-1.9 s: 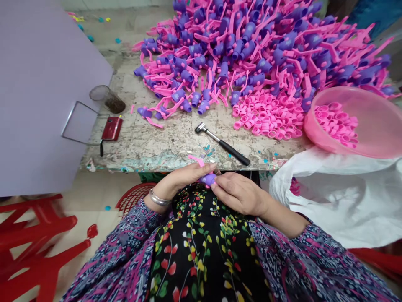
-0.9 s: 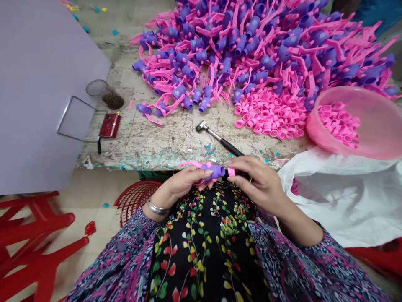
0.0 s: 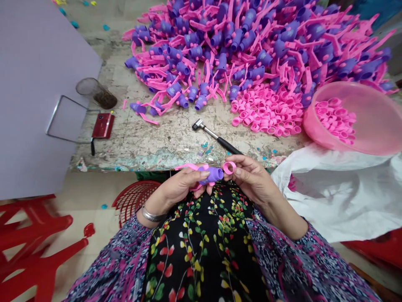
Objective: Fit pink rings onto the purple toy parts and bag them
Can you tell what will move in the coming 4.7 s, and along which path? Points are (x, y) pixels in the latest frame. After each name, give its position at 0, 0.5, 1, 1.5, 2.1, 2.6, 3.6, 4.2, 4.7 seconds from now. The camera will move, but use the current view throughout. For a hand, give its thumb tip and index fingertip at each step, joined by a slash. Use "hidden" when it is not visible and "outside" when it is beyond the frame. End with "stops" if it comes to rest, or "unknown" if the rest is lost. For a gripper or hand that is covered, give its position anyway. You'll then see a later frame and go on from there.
purple toy part with pink handles: (211, 174) (212, 174) (212, 172) (211, 171) (212, 173) (210, 175) (209, 177) (221, 180) (222, 180)
pink plastic ring: (229, 168) (228, 170) (225, 171) (224, 170) (224, 171) (222, 172) (219, 175) (232, 181) (231, 183)
left hand: (211, 172)/(213, 186) (213, 172)/(213, 185) (217, 171)/(211, 179) (218, 171)/(211, 177) (212, 170)/(213, 182) (212, 168)/(211, 185) (209, 162)/(212, 184) (224, 169)/(221, 179) (221, 167)/(220, 177)
right hand: (232, 171)/(228, 160) (230, 172)/(226, 163) (225, 176)/(223, 166) (223, 173)/(221, 166) (220, 178)/(220, 166) (217, 180)/(217, 168) (224, 171)/(212, 167) (241, 143)/(209, 156) (239, 149)/(209, 158)

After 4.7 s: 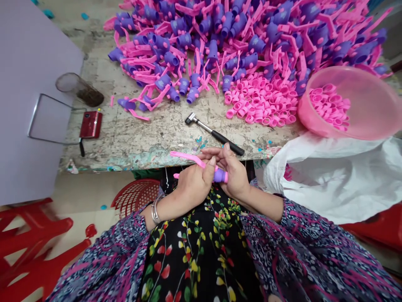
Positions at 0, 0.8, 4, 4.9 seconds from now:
purple toy part with pink handles: (216, 174) (214, 174) (167, 136) (216, 153)
pink plastic ring: (225, 177) (224, 177) (172, 127) (228, 152)
left hand: (215, 161)/(215, 171) (214, 159)/(215, 171) (161, 128)/(169, 138) (212, 149)/(217, 162)
right hand: (231, 141)/(202, 152) (229, 141)/(200, 148) (225, 150)/(222, 140) (218, 155)/(214, 147)

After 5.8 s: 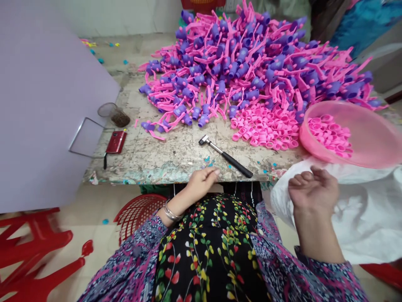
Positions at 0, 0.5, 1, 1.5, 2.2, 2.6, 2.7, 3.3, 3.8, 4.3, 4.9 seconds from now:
purple toy part with pink handles: (203, 120) (203, 120) (203, 120) (209, 127) (214, 81) (223, 95) (217, 122) (218, 157) (215, 165) (210, 167) (222, 178)
left hand: (217, 171)/(219, 176) (201, 165)/(202, 162) (202, 166)/(203, 166) (202, 166)/(203, 167) (202, 167)/(203, 167) (202, 166)/(203, 167) (202, 167)/(204, 166) (212, 170)/(212, 158) (218, 173)/(222, 166) (218, 175)/(211, 164) (215, 180)/(219, 169)
right hand: (316, 169)/(313, 170) (219, 134)/(216, 134) (212, 110)/(213, 105) (218, 117)/(220, 117) (222, 103)/(227, 106) (227, 125)/(228, 129) (227, 145)/(227, 147) (235, 176)/(236, 180) (232, 180)/(228, 184) (223, 183)/(219, 177) (222, 181)/(225, 174)

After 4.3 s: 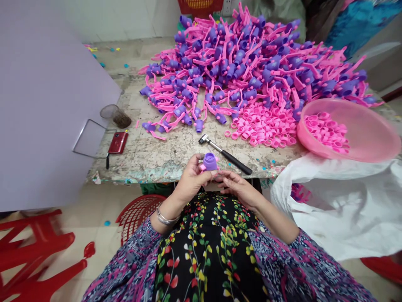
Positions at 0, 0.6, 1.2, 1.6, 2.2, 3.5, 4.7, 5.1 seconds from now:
purple toy part with pink handles: (210, 164) (221, 174) (215, 180) (218, 180) (210, 173) (205, 171) (211, 174) (211, 175)
pink plastic ring: hidden hidden hidden hidden (261, 145) (223, 168) (234, 163) (234, 168)
left hand: (217, 171)/(210, 160) (214, 177)/(218, 166) (218, 175)/(218, 180) (216, 169)/(217, 190) (207, 161)/(213, 181) (202, 157)/(209, 177) (206, 162)/(220, 176) (208, 163)/(219, 177)
right hand: (223, 179)/(219, 174) (221, 177)/(225, 171) (218, 188)/(217, 181) (216, 185)/(215, 176) (252, 146)/(255, 141) (222, 172)/(223, 159) (237, 166)/(234, 160) (236, 168)/(232, 162)

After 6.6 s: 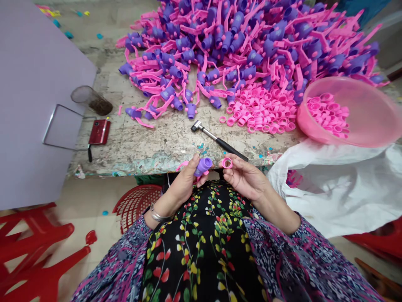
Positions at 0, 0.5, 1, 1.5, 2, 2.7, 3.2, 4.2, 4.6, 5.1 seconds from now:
purple toy part with pink handles: (202, 167) (203, 166) (204, 167) (206, 169) (211, 172) (210, 171) (208, 171) (208, 170) (209, 172) (208, 173)
pink plastic ring: (227, 164) (228, 164) (226, 166) (223, 166) (223, 168) (220, 169) (219, 170) (218, 170) stops
left hand: (200, 153)/(210, 171) (200, 154)/(209, 171) (202, 155)/(210, 173) (202, 158)/(212, 171) (210, 161)/(211, 179) (214, 162)/(208, 179) (212, 165)/(207, 174) (210, 160)/(207, 177) stops
right hand: (229, 162)/(227, 156) (231, 160)/(226, 161) (230, 159)/(224, 162) (228, 164)/(219, 160) (226, 166)/(220, 164) (220, 170)/(219, 166) (218, 172)/(218, 168) (217, 174)/(210, 161) (217, 177)/(209, 159) (214, 178)/(208, 160)

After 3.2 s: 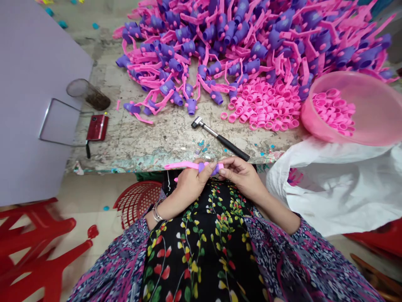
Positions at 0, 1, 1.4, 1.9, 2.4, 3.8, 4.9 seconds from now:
left hand: (213, 163)/(208, 172) (211, 158)/(208, 175) (208, 158)/(208, 175) (208, 157)/(208, 177) (210, 158)/(211, 177) (212, 158)/(212, 179) (215, 158)/(213, 180)
right hand: (219, 170)/(219, 166) (218, 172)/(211, 159) (218, 175)/(210, 156) (215, 177)/(208, 157) (213, 180)/(211, 166) (215, 179)/(212, 165) (216, 177)/(217, 174)

